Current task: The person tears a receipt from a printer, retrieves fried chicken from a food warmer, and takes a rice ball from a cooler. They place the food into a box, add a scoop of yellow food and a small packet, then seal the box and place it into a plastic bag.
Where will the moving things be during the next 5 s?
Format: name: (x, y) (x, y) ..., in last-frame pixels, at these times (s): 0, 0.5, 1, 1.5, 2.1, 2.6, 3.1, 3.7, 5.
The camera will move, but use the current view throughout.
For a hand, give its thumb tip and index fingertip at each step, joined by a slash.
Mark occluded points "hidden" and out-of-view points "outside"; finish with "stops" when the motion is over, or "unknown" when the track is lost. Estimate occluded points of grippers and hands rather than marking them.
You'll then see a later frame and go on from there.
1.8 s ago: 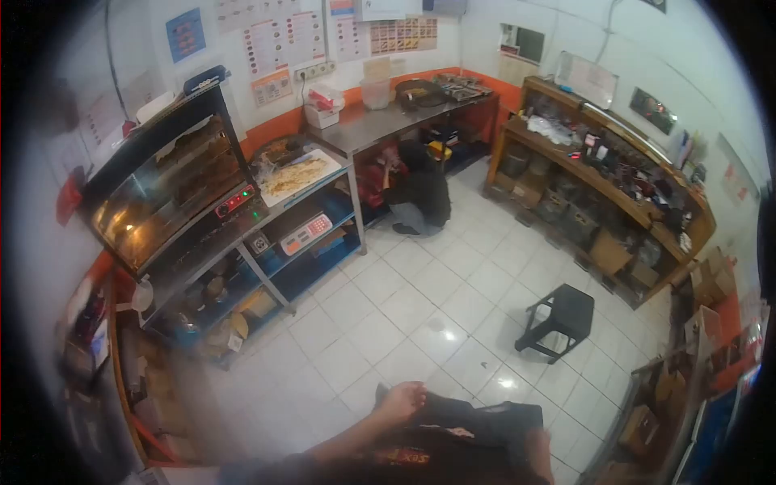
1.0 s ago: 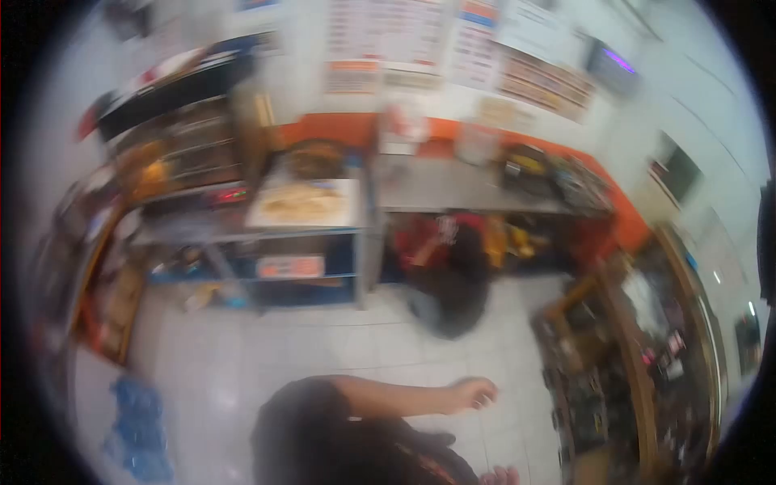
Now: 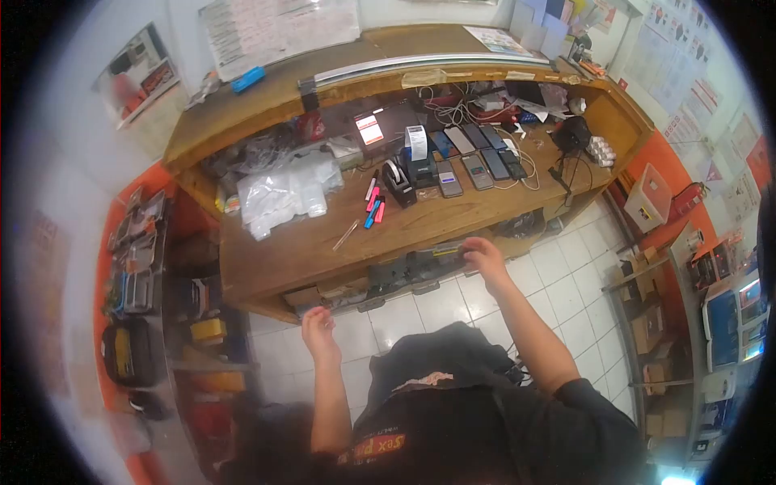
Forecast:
short white order receipt: hidden hidden hidden hidden (414, 137) (386, 146) (406, 141) (414, 147) (445, 170)
long white printed receipt: (416, 143) (416, 143) (416, 143) (416, 143) (414, 152) (385, 156) (364, 147) (369, 90) (367, 80)
left hand: (320, 315)/(319, 310) (374, 229)/(372, 227) (365, 189)/(366, 188) (358, 192)/(359, 189) (353, 186)/(354, 184) (387, 150)/(389, 147) (366, 148)/(365, 152) (351, 85)/(347, 84) (380, 109)/(358, 98)
right hand: (468, 255)/(467, 243) (450, 194)/(460, 179) (447, 195)/(451, 175) (444, 184)/(449, 168) (412, 171)/(412, 166) (392, 154)/(392, 155) (397, 147)/(398, 149) (415, 126)/(413, 127) (429, 152)/(418, 151)

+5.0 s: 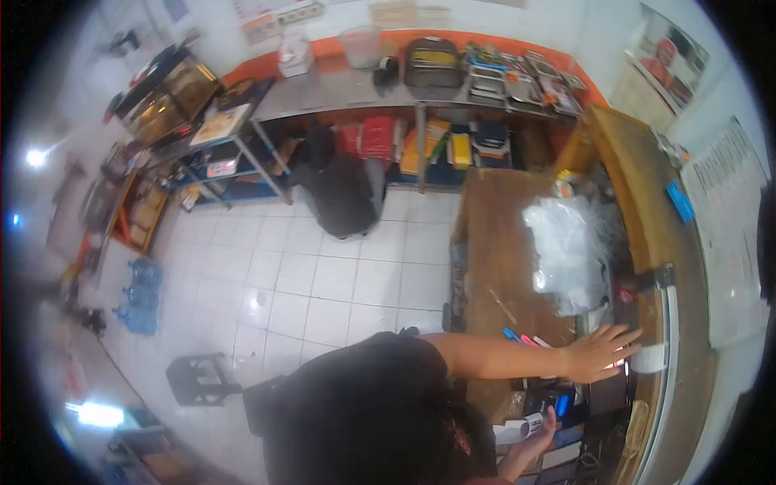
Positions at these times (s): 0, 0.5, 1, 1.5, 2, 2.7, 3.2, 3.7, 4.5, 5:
short white order receipt: (517, 429) (321, 278) (203, 237) (170, 184) (153, 150) (155, 78) stops
left hand: (611, 372)/(632, 345) (314, 298)/(323, 284) (192, 236)/(192, 232) (121, 185)/(127, 187) (129, 147)/(131, 143) (148, 80)/(148, 75) (148, 82)/(148, 76) (120, 108)/(118, 104) (115, 106)/(119, 99) (110, 108)/(109, 106)
right hand: (547, 419)/(555, 407) (316, 277)/(321, 262) (214, 240)/(214, 236) (168, 182)/(167, 183) (147, 156)/(147, 154) (155, 86)/(155, 86) (155, 101)/(158, 98) (160, 128)/(163, 125) (157, 132)/(160, 130) (155, 133)/(157, 131)

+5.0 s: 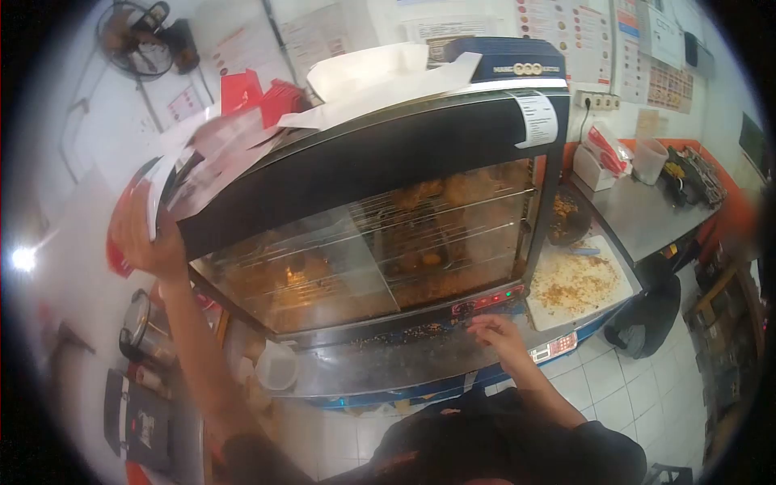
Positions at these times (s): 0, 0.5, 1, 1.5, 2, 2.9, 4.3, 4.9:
red and white takeaway box: (200, 152) (281, 402) (341, 421) (359, 378) (375, 394) (350, 397) (361, 372) (360, 358)
left hand: (153, 202)/(146, 186) (249, 427)/(241, 422) (283, 418)/(282, 412) (375, 405)/(375, 400) (376, 423)/(381, 416) (358, 426)/(361, 416) (342, 375)/(344, 364) (365, 363)/(367, 354)
right hand: (479, 331)/(474, 321) (384, 360)/(373, 361) (389, 392)/(374, 391) (381, 390)/(378, 388) (364, 398)/(357, 386) (375, 395)/(368, 384) (369, 395)/(372, 384) (382, 370)/(386, 363)

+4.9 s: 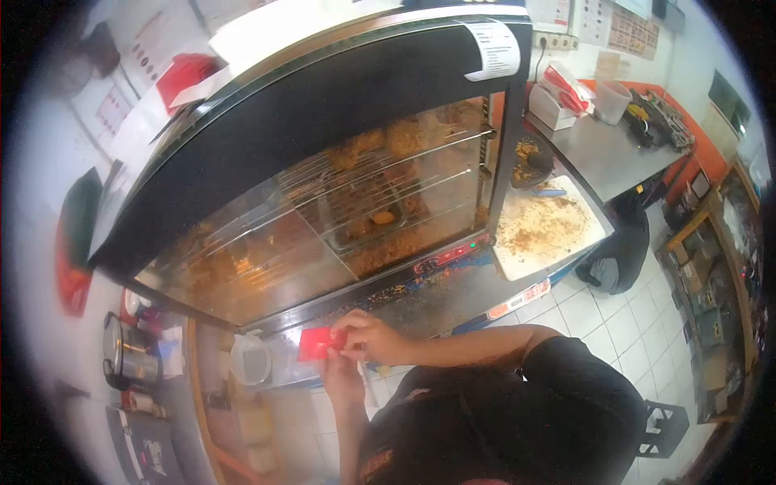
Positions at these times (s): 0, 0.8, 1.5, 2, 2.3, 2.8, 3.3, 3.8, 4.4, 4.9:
red and white takeaway box: (323, 346) (394, 314) (420, 293) stops
clear plastic glove: hidden (505, 196) (571, 184) (572, 197) (506, 204) (475, 188) (459, 154) (463, 160) (468, 191) (456, 274)
food warmer sliding glass door: (400, 188) (400, 188) (427, 195) (395, 200) (342, 211) (317, 225) (320, 230) (323, 220) (324, 226) (324, 218)
piece of fried chicken: hidden hidden hidden hidden hidden hidden hidden hidden (462, 166) (435, 286)
left hand: (329, 349)/(329, 338) (366, 329)/(363, 326) (450, 223)/(437, 195) (414, 238)/(390, 215) (384, 246)/(345, 234) (381, 246)/(341, 232) (378, 249)/(340, 233) (378, 250)/(341, 233) (375, 253)/(342, 233) (372, 261)/(343, 239)
right hand: (348, 355)/(351, 347) (519, 210)/(529, 215) (566, 209)/(559, 193) (573, 229)/(558, 203) (534, 241)/(507, 221) (460, 202)/(473, 184) (444, 161)/(456, 161) (450, 159)/(454, 150) (486, 175)/(480, 167) (450, 283)/(447, 269)

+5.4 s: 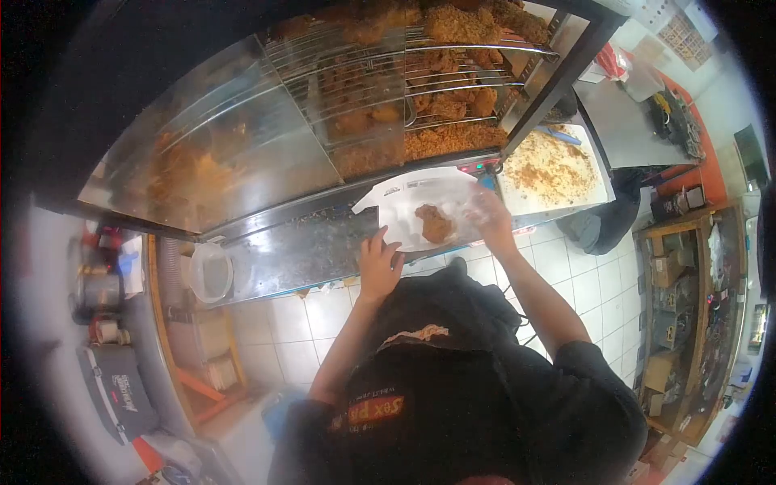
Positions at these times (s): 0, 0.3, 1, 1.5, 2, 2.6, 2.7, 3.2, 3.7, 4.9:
red and white takeaway box: (422, 212) (425, 210) (443, 203) (443, 203) (439, 211) (423, 209) stops
clear plastic glove: (478, 211) (532, 179) (522, 126) (513, 115) hidden hidden hidden hidden hidden hidden
food warmer sliding glass door: (318, 109) (318, 109) (306, 126) (345, 120) (395, 89) stops
left hand: (399, 255)/(398, 246) (404, 255)/(403, 249) (417, 148)/(367, 140) (457, 128)/(404, 131) (469, 207)/(451, 176) (256, 411)/(252, 402) (237, 409)/(230, 399) (157, 432)/(152, 429) (116, 430)/(107, 426) unknown
right hand: (466, 214)/(469, 192) (535, 189)/(549, 176) (524, 135)/(527, 128) (522, 119)/(519, 116) (489, 198)/(477, 194) (253, 377)/(248, 364) (231, 366)/(226, 356) (133, 368)/(133, 367) (107, 381)/(108, 379) (103, 370)/(100, 358)

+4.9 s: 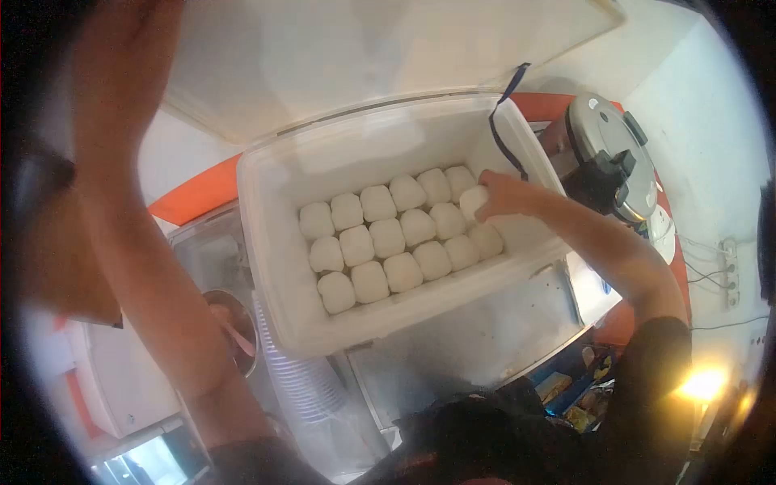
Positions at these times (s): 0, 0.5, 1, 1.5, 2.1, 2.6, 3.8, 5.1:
gray cooler lid: (376, 55) (463, 213) hidden hidden hidden hidden hidden hidden
wrapped white rice ball: (474, 202) (575, 409) outside outside outside outside outside outside
left hand: outside (339, 369)/(333, 353) outside outside outside outside outside outside
right hand: (487, 225)/(487, 188) (576, 423)/(572, 390) outside outside outside unknown

